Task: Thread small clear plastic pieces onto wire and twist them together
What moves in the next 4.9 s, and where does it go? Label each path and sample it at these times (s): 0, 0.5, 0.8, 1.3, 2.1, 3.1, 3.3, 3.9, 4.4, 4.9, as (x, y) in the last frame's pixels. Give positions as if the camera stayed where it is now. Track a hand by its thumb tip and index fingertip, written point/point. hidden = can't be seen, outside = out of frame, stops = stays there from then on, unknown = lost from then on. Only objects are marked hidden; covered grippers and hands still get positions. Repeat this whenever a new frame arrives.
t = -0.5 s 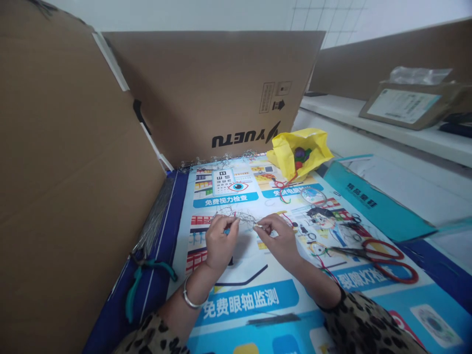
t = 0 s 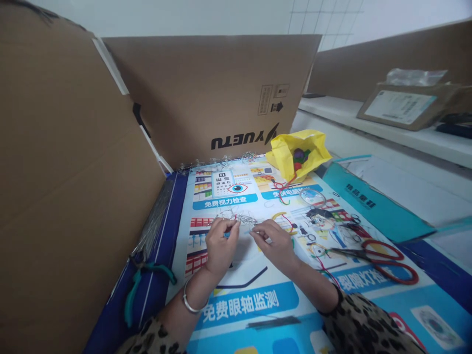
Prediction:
right hand: (254, 232)/(252, 233) (252, 237)/(246, 227) (251, 237)/(245, 227) (251, 238)/(245, 229) (261, 228)/(259, 230) (261, 224)/(261, 226) (261, 224)/(258, 224) (261, 223)/(256, 227) (261, 223)/(258, 232) (261, 223)/(258, 232)

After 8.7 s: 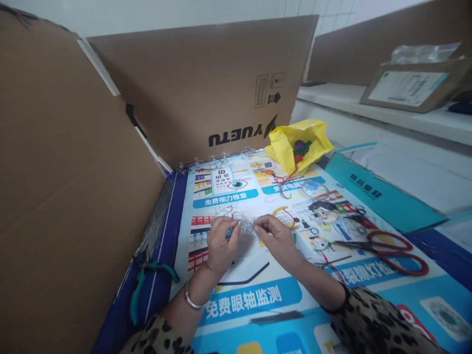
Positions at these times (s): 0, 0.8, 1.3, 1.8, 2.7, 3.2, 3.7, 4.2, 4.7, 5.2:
silver wire assembly with rings and red string: (244, 223) (242, 224) (242, 220) (242, 214) (244, 214) (241, 216) (241, 218) (241, 216) stops
left hand: (239, 225)/(240, 225) (233, 221)/(236, 218) (234, 222)/(238, 219) (236, 228)/(245, 220) (230, 222)/(230, 217) (220, 221)/(217, 217) (218, 222)/(218, 219) (219, 224)/(222, 218) (222, 226)/(225, 220) (225, 229)/(231, 223)
right hand: (255, 227)/(255, 226) (258, 221)/(259, 226) (258, 223)/(258, 218) (256, 226)/(254, 223) (261, 217)/(264, 213) (258, 221)/(258, 217) (260, 218)/(258, 216) (262, 219)/(253, 216) (257, 222)/(252, 219) (256, 224)/(245, 217)

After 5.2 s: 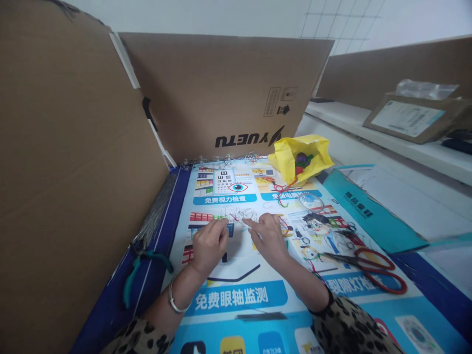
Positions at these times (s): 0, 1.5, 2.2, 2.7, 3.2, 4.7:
silver wire assembly with rings and red string: (239, 215) (238, 224) (244, 226) stops
left hand: (224, 227)/(229, 222) (240, 225)/(237, 226) (238, 227)/(237, 226) (238, 230)/(237, 231) (242, 237)/(240, 238) (241, 235)/(240, 238)
right hand: (253, 227)/(243, 219) (250, 238)/(247, 226) (257, 227)/(258, 219) (255, 229)/(257, 218) (257, 233)/(256, 220) (257, 237)/(255, 217)

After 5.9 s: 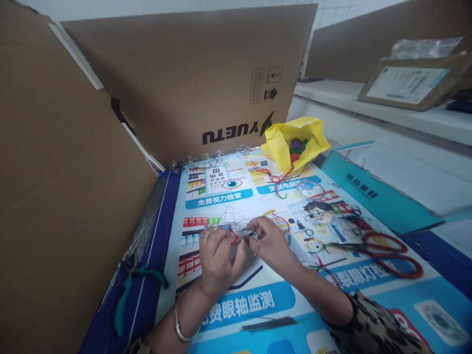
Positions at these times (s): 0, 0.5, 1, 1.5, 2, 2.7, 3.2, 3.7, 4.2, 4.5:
left hand: (238, 242)/(237, 243) (236, 242)/(236, 242) (236, 242)/(235, 241) (235, 240)/(235, 239) (236, 241)/(235, 240) (237, 242)/(238, 244) (238, 243)/(236, 239) (237, 243)/(234, 232) (236, 242)/(231, 226) (234, 240)/(230, 225)

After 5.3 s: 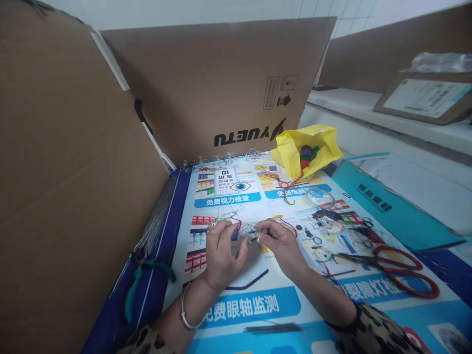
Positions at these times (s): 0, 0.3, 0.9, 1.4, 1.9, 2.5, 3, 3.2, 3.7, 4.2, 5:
left hand: (241, 238)/(238, 224) (241, 238)/(237, 224) (239, 237)/(235, 222) (244, 246)/(238, 225) (234, 245)/(237, 225) (231, 238)/(233, 217) (232, 236)/(233, 217) (234, 236)/(236, 216) (243, 238)/(238, 216) stops

